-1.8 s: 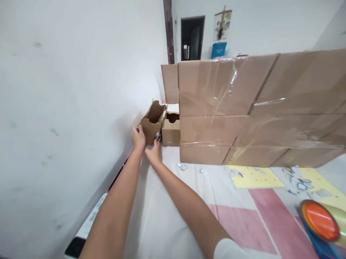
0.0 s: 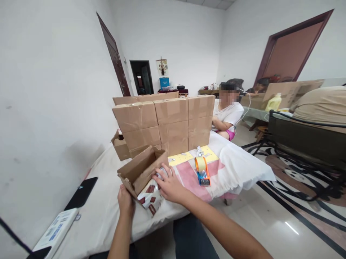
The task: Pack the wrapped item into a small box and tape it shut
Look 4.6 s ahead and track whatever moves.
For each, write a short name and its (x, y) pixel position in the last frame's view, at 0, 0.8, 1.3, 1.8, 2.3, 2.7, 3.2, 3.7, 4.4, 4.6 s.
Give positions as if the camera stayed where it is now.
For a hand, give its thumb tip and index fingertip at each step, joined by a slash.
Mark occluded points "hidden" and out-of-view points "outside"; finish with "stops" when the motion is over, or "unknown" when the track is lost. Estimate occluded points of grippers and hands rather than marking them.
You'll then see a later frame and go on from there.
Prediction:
small cardboard box: (142, 173) (144, 174) (147, 174) (153, 177) (153, 177) (157, 180) (157, 178) (157, 177) (159, 174) (160, 174)
white Super Meal snack pouch: (151, 196) (210, 154) (205, 152) (204, 130) (161, 145) (156, 167) (150, 171) (151, 170) (154, 167) (154, 167)
left hand: (123, 183)/(130, 182) (120, 186)/(129, 182) (150, 192)/(130, 181) (147, 194)/(133, 179) (146, 193)/(133, 178) (141, 190)/(133, 177) (144, 180)/(141, 176) (143, 181)/(138, 170) (140, 183)/(137, 169) (142, 174)/(133, 160)
right hand: (161, 189)/(153, 177) (215, 150)/(218, 150) (213, 153)/(215, 149) (214, 135)/(213, 130) (171, 139)/(171, 137) (166, 158)/(163, 160) (163, 168)/(160, 171) (171, 163)/(169, 165) (179, 173)/(173, 172) (177, 170)/(175, 160)

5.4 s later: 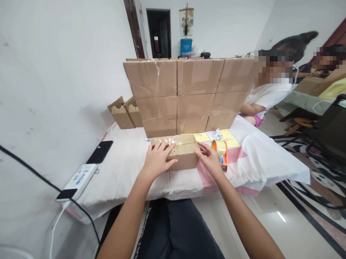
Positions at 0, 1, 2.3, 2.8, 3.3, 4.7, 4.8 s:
orange and blue tape dispenser: (221, 153) (216, 158) (212, 173) (213, 174) (214, 175) (219, 180) (217, 180)
left hand: (176, 160)/(175, 145) (175, 160)/(175, 151) (207, 182)/(207, 190) (202, 189)/(192, 182) (200, 195)/(190, 189) (204, 206)/(193, 196) (205, 206)/(194, 195)
right hand: (195, 151)/(196, 142) (217, 154)/(216, 153) (217, 173)/(206, 172) unknown

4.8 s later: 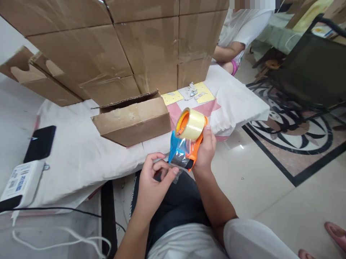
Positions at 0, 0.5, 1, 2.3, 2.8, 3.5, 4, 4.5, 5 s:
orange and blue tape dispenser: (187, 138) (187, 142) (198, 136) (187, 108) stops
strip of clear tape: hidden (179, 166) (158, 165) (130, 114) (125, 111) (136, 104) stops
left hand: (176, 167)/(164, 160) (179, 166)/(170, 161) (163, 163)/(159, 160) (135, 127)/(112, 98) (133, 130)/(129, 110) (133, 130)/(134, 116) stops
right hand: (208, 124)/(196, 130) (202, 124)/(193, 129) (218, 114)/(203, 120) (135, 114)/(144, 118) (134, 106)/(138, 108) (162, 88)/(165, 87) (198, 90)/(196, 88) (197, 90)/(195, 91) (196, 90)/(194, 92)

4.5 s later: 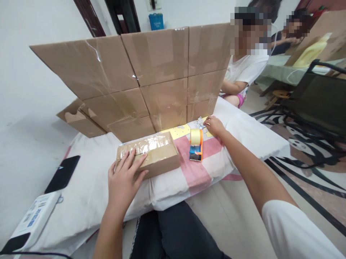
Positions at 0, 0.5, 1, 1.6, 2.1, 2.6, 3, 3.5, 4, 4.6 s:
small cardboard box: (150, 155) (149, 155) (149, 156) (146, 157) (149, 158) (131, 169) (127, 168) (126, 164) (126, 174) (266, 119)
small paper sticker: hidden (204, 124) (209, 122) (177, 153) (177, 154) (159, 171) (159, 170) (159, 170) (156, 180) hidden
left hand: (143, 167)/(145, 155) (144, 168)/(145, 155) (144, 168)/(145, 155) (139, 170)/(139, 155) (142, 170)/(142, 156) (156, 183)/(136, 168) (157, 173)/(137, 166) (157, 173)/(138, 166) (155, 181)/(133, 174) (261, 146)/(262, 125)
right hand: (205, 124)/(203, 124) (204, 124)/(202, 126) (210, 121)/(208, 122) (178, 155)/(175, 155) (179, 158)/(173, 156) (164, 185)/(155, 172) (164, 181)/(156, 172) (157, 169)/(158, 155) (157, 179)/(158, 167) (266, 143)/(279, 137)

